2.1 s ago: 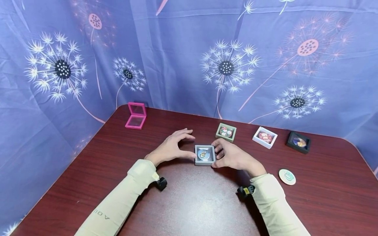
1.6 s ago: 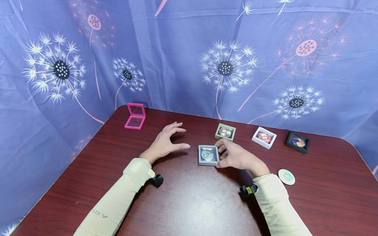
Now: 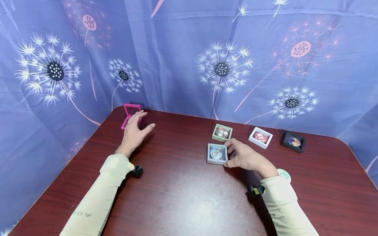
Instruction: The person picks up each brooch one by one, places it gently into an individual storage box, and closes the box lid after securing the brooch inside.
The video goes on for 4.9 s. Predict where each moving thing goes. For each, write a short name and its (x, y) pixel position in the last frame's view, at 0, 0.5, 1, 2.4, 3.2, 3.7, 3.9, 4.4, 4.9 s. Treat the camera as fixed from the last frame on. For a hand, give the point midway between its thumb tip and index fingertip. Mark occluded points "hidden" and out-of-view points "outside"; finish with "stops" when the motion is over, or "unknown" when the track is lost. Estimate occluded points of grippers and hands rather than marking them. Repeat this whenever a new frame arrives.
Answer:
gray storage box with blue brooch: (217, 154) (223, 154) (230, 154) (244, 154) (254, 156) (260, 157) (263, 157) (272, 157) (278, 159)
pink hinged storage box: (131, 117) (131, 117) (131, 117) (133, 118) (133, 118) (135, 120) (136, 122) (138, 124) (142, 126)
left hand: (152, 119) (147, 117) (138, 114) (127, 110) (129, 111) (131, 113) (132, 114) (135, 117) (138, 119)
right hand: (226, 157) (234, 158) (240, 159) (254, 159) (265, 159) (270, 161) (273, 161) (282, 160) (290, 161)

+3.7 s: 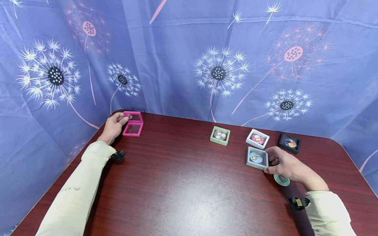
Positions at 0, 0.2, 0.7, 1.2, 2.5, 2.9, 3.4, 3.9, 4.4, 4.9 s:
gray storage box with blue brooch: (257, 158) (260, 158) (268, 158) (274, 160) (281, 159) (281, 158) (281, 159) (281, 159) (284, 159) (285, 158)
pink hinged storage box: (133, 123) (135, 125) (137, 127) (141, 129) (156, 136) (161, 137) (168, 139) (170, 140) (172, 141) (175, 142)
left hand: (130, 116) (131, 117) (133, 120) (137, 122) (151, 129) (156, 131) (163, 133) (165, 132) (168, 133) (170, 134)
right hand: (267, 162) (270, 161) (279, 161) (286, 162) (293, 162) (294, 162) (294, 162) (294, 162) (297, 162) (298, 162)

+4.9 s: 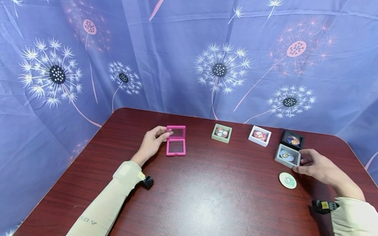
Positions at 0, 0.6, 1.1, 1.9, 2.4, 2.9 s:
pink hinged storage box: (176, 140) (181, 142) (185, 145) (194, 148) stops
left hand: (172, 132) (176, 134) (180, 137) (189, 142) (194, 152) (193, 154)
right hand: (301, 160) (302, 158) (302, 159) (296, 163) (289, 168) unknown

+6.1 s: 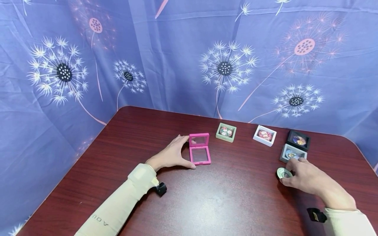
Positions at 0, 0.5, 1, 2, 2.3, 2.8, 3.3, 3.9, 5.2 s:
round pale green brooch: hidden (277, 172) (269, 170) (257, 166) (254, 166) (247, 164) (240, 163) (233, 161) (220, 157)

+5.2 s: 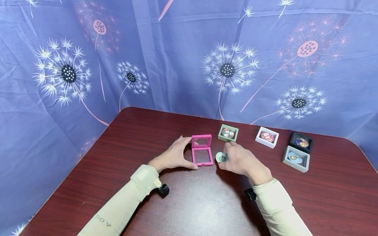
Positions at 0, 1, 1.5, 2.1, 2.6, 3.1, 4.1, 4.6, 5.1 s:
round pale green brooch: (222, 158) (211, 155) (207, 155) (203, 155) stops
right hand: (225, 161) (214, 157) (210, 156) (207, 154) stops

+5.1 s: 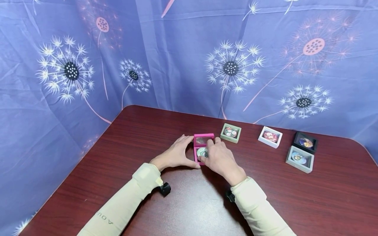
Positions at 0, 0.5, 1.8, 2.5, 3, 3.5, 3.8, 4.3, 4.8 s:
right hand: (206, 153) (206, 153) (209, 140) (211, 138) (211, 142) (212, 144) (212, 146) (212, 148) (212, 150)

